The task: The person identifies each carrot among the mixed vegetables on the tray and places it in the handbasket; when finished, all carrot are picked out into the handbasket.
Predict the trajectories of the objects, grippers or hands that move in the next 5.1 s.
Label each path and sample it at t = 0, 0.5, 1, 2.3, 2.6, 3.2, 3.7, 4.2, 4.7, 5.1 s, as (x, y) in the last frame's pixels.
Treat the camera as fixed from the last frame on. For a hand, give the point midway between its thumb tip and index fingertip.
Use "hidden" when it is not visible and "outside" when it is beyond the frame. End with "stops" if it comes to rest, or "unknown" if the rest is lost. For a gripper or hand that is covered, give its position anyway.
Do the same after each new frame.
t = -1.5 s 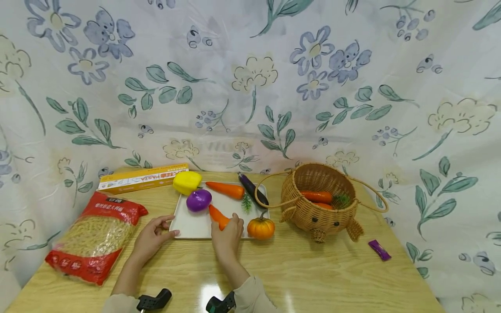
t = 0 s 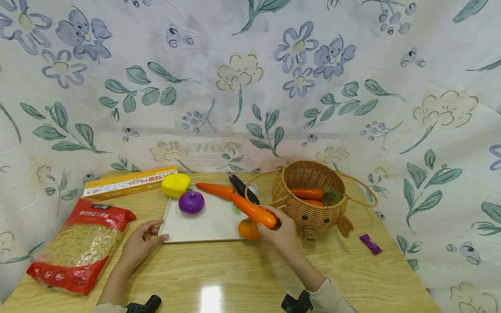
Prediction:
orange toy carrot: (255, 212) (264, 208) (278, 199) (313, 169) (311, 170) (303, 178) (303, 184) (302, 188) hidden hidden
right hand: (254, 216) (268, 212) (282, 201) (317, 168) (313, 169) (301, 177) (299, 181) (300, 188) (300, 191) (297, 185)

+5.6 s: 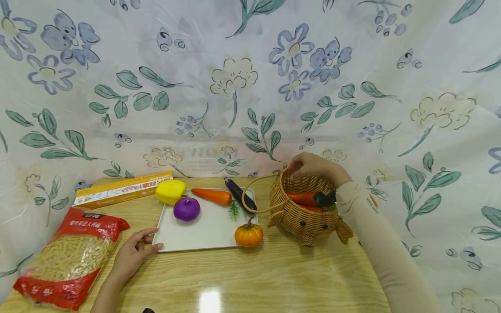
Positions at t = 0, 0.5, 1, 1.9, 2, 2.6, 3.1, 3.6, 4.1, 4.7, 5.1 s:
orange toy carrot with green leaves: (213, 196) (213, 196) (213, 196) (210, 196) (210, 196) (210, 193) (216, 183) (230, 176) (247, 177) (275, 174) (300, 175)
right hand: (285, 175) (238, 184) (219, 188) (214, 200) (213, 201) (213, 194) (219, 185) (235, 179) (253, 179) (280, 177) (306, 177)

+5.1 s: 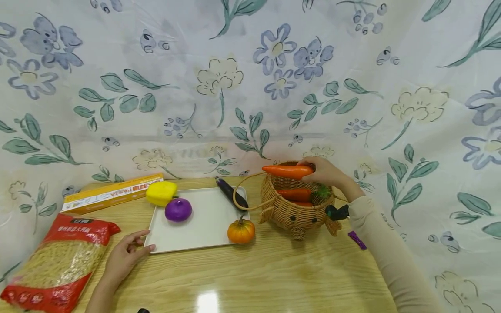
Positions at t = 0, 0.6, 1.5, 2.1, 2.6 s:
orange toy carrot with green leaves: (289, 171) (303, 175) (294, 176) (292, 181) (292, 183)
right hand: (294, 173) (308, 175) (295, 176) (293, 178) (291, 181)

